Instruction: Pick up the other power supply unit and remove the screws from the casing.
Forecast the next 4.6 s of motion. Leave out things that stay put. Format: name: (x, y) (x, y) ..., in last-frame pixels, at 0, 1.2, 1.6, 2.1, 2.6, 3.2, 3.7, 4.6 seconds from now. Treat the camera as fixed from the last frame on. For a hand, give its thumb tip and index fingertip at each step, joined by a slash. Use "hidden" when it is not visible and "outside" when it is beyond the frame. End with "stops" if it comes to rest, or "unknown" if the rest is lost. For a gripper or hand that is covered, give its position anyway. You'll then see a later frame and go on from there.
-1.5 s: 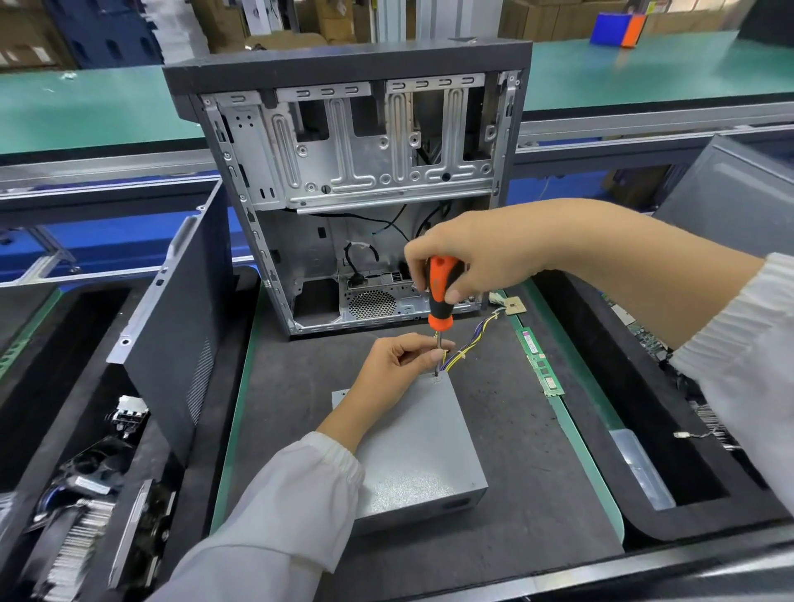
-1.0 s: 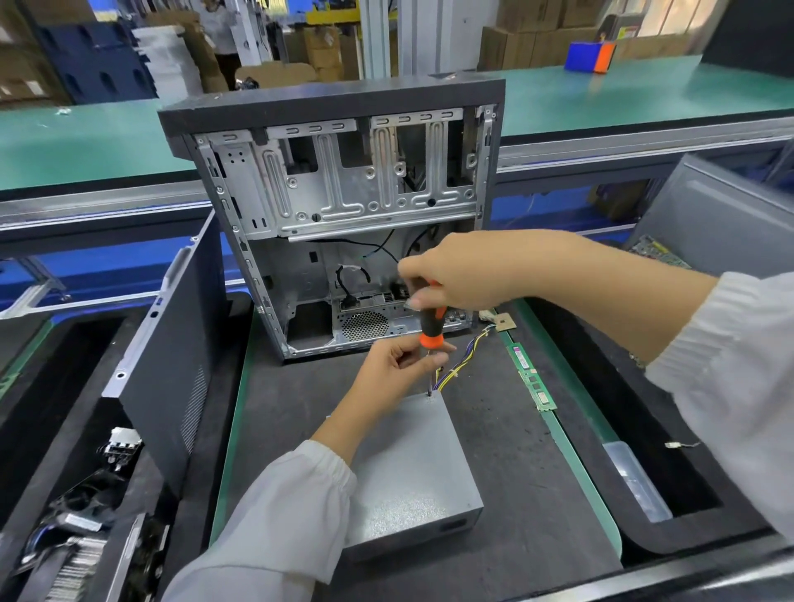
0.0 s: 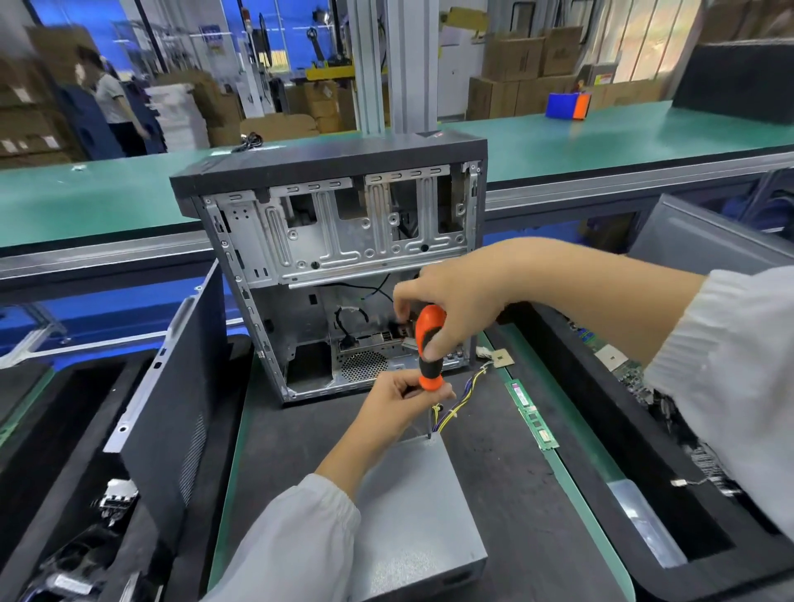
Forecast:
orange and black screwdriver: (431, 370) (432, 368) (435, 370) (442, 367) (429, 368) (429, 346) (451, 376) (502, 505)
left hand: (445, 390)/(449, 394) (447, 388)/(449, 395) (452, 387)/(443, 397) (452, 384)/(448, 392) (447, 388)/(437, 397) (426, 423)/(422, 425) (395, 431)/(414, 430) (459, 545)/(476, 548)
right hand: (420, 352)/(409, 318) (423, 356)/(397, 315) (424, 362)/(403, 317) (399, 352)/(435, 318) (396, 340)/(426, 326) (412, 296)/(451, 301) (436, 324)/(471, 327) (479, 441)/(533, 441)

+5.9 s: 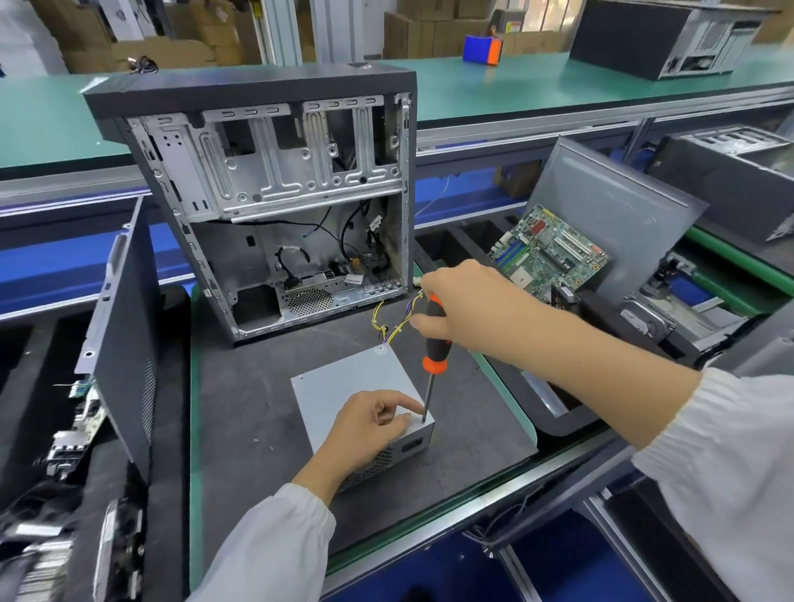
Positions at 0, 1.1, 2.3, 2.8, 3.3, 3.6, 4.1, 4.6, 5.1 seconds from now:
orange and black screwdriver: (435, 359) (436, 366) (435, 360) (432, 360) (427, 359) (431, 364) (440, 364) (439, 352) (411, 326)
left hand: (406, 411)/(424, 410) (444, 392)/(452, 389) (444, 374)/(453, 383) (441, 375)/(448, 381) (446, 379)/(444, 383) (454, 383)/(444, 391) (460, 384)/(440, 391) (426, 404)/(426, 390) (396, 393)/(395, 420)
right hand: (407, 314)/(445, 306) (431, 335)/(435, 325) (404, 319)/(456, 309) (435, 324)/(419, 317) (429, 350)/(401, 315) (434, 332)/(423, 317) (437, 356)/(414, 320) (448, 319)/(426, 322) (417, 291)/(408, 290)

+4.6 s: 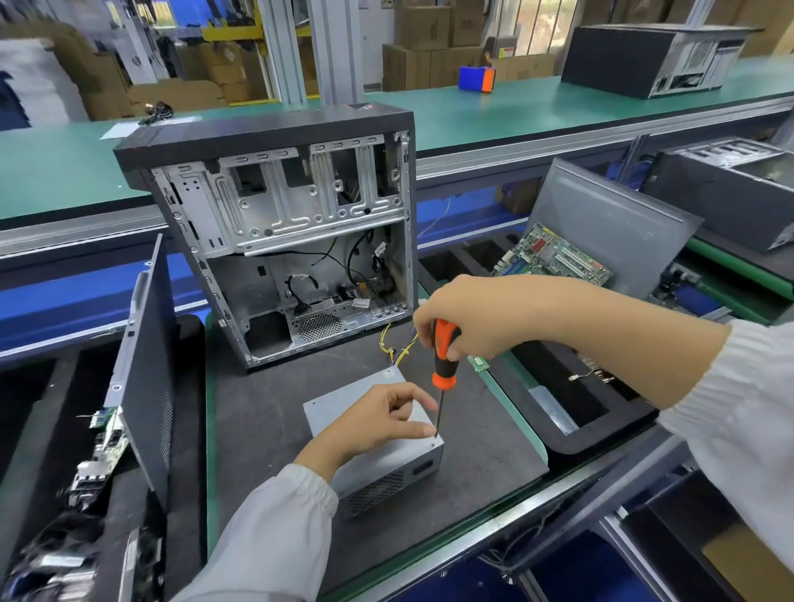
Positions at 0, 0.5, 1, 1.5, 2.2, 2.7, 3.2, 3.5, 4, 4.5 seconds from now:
orange and black screwdriver: (444, 376) (416, 353) (342, 419) (336, 438) (334, 437) (327, 446) (327, 442) (331, 443) (324, 442) (331, 439)
left hand: (434, 426)/(434, 412) (405, 416)/(405, 442) (294, 473)/(309, 476) (338, 481)/(325, 499) (338, 479)/(319, 501) (339, 449)/(342, 441) (353, 450)/(352, 438) (357, 442)/(352, 437) (364, 435)/(343, 441) (367, 430)/(355, 434)
right hand: (451, 344)/(430, 347) (420, 319)/(413, 318) (338, 387)/(336, 381) (326, 406)/(324, 400) (323, 408)/(327, 398) (325, 432)/(294, 435) (336, 421)/(301, 424) (296, 400)/(318, 385) (309, 450)/(287, 404) (280, 427)/(320, 373)

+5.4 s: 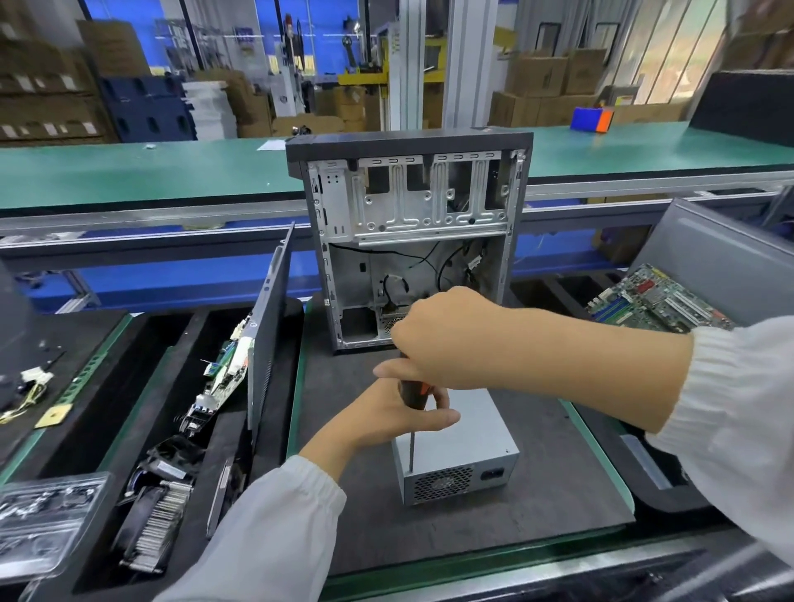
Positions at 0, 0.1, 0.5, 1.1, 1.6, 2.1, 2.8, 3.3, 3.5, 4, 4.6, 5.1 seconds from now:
orange and black screwdriver: (413, 407) (415, 408) (419, 409) (420, 402) (417, 402) (362, 401) (396, 353) (431, 360) (441, 361) (463, 359) (537, 423) (521, 436)
left hand: (459, 414)/(448, 413) (454, 414)/(443, 412) (458, 410)/(445, 411) (425, 473)/(425, 446) (419, 469)/(422, 463) (413, 470)/(411, 468) (416, 454)/(408, 453) (405, 458)/(403, 455) (384, 492)/(388, 485) (415, 411)/(410, 426) (323, 447)/(343, 434) (318, 464)/(343, 455)
right hand: (374, 366)/(425, 349) (408, 381)/(395, 363) (392, 357)/(420, 346) (407, 390)/(401, 366) (425, 368)/(393, 369) (377, 377)/(430, 356) (354, 306)/(395, 300) (390, 311)/(429, 303) (399, 313)/(437, 306) (429, 298)/(460, 308) (515, 367)/(524, 368) (486, 385)/(494, 390)

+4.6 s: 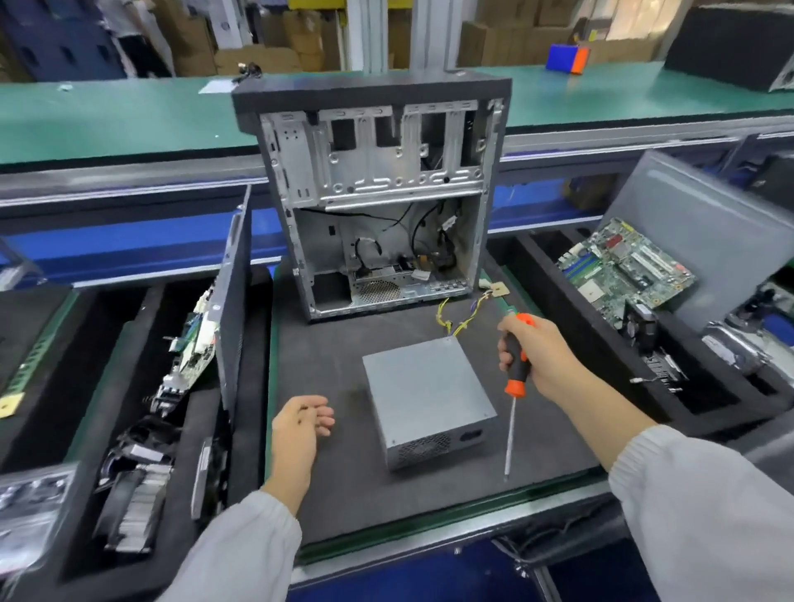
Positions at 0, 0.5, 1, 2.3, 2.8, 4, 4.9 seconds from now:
orange and black screwdriver: (516, 387) (500, 398) (503, 410) (531, 417) (534, 413) (530, 424) (536, 420)
left hand: (306, 420)/(326, 406) (302, 439)/(326, 428) (318, 438)/(331, 416) (399, 389)/(385, 373) (403, 392)/(388, 376) (390, 389)/(388, 384) (381, 378)/(395, 388)
right hand: (496, 334)/(504, 334) (466, 350)/(475, 356) (471, 363)/(478, 367) (464, 375)/(485, 382) (480, 371)/(498, 377) (470, 378)/(485, 385) (462, 366)/(470, 389)

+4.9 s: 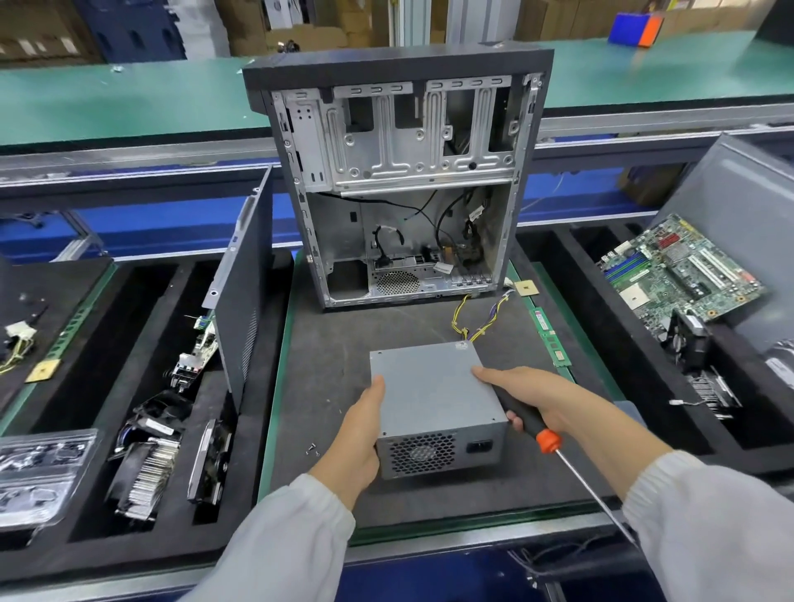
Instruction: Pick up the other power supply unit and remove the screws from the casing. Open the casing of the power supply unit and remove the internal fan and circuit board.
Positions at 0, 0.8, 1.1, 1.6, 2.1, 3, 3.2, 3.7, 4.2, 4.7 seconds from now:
orange and black screwdriver: (546, 438) (544, 433) (513, 403) (514, 399) (498, 339) (524, 285) (482, 298) (435, 316) (465, 323) (505, 313)
grey metal power supply cover: (434, 387) (433, 404) (432, 399) (438, 382) (416, 330) (419, 249) (378, 253) (351, 326) (347, 350) (354, 340)
left hand: (381, 377)/(397, 388) (380, 384)/(371, 369) (380, 381)/(380, 367) (386, 360)/(380, 344) (372, 318)/(362, 294) (358, 291)/(355, 235) (322, 284)/(317, 241) (289, 319)/(293, 310) (287, 333)/(295, 321) (336, 318)/(320, 285)
right hand: (469, 372)/(477, 396) (469, 383)/(493, 408) (468, 375)/(493, 388) (463, 356)/(495, 371) (435, 320)/(498, 330) (481, 237)/(467, 230) (431, 246)/(425, 236) (388, 299)/(398, 295) (390, 350)/(416, 340) (457, 363)/(463, 346)

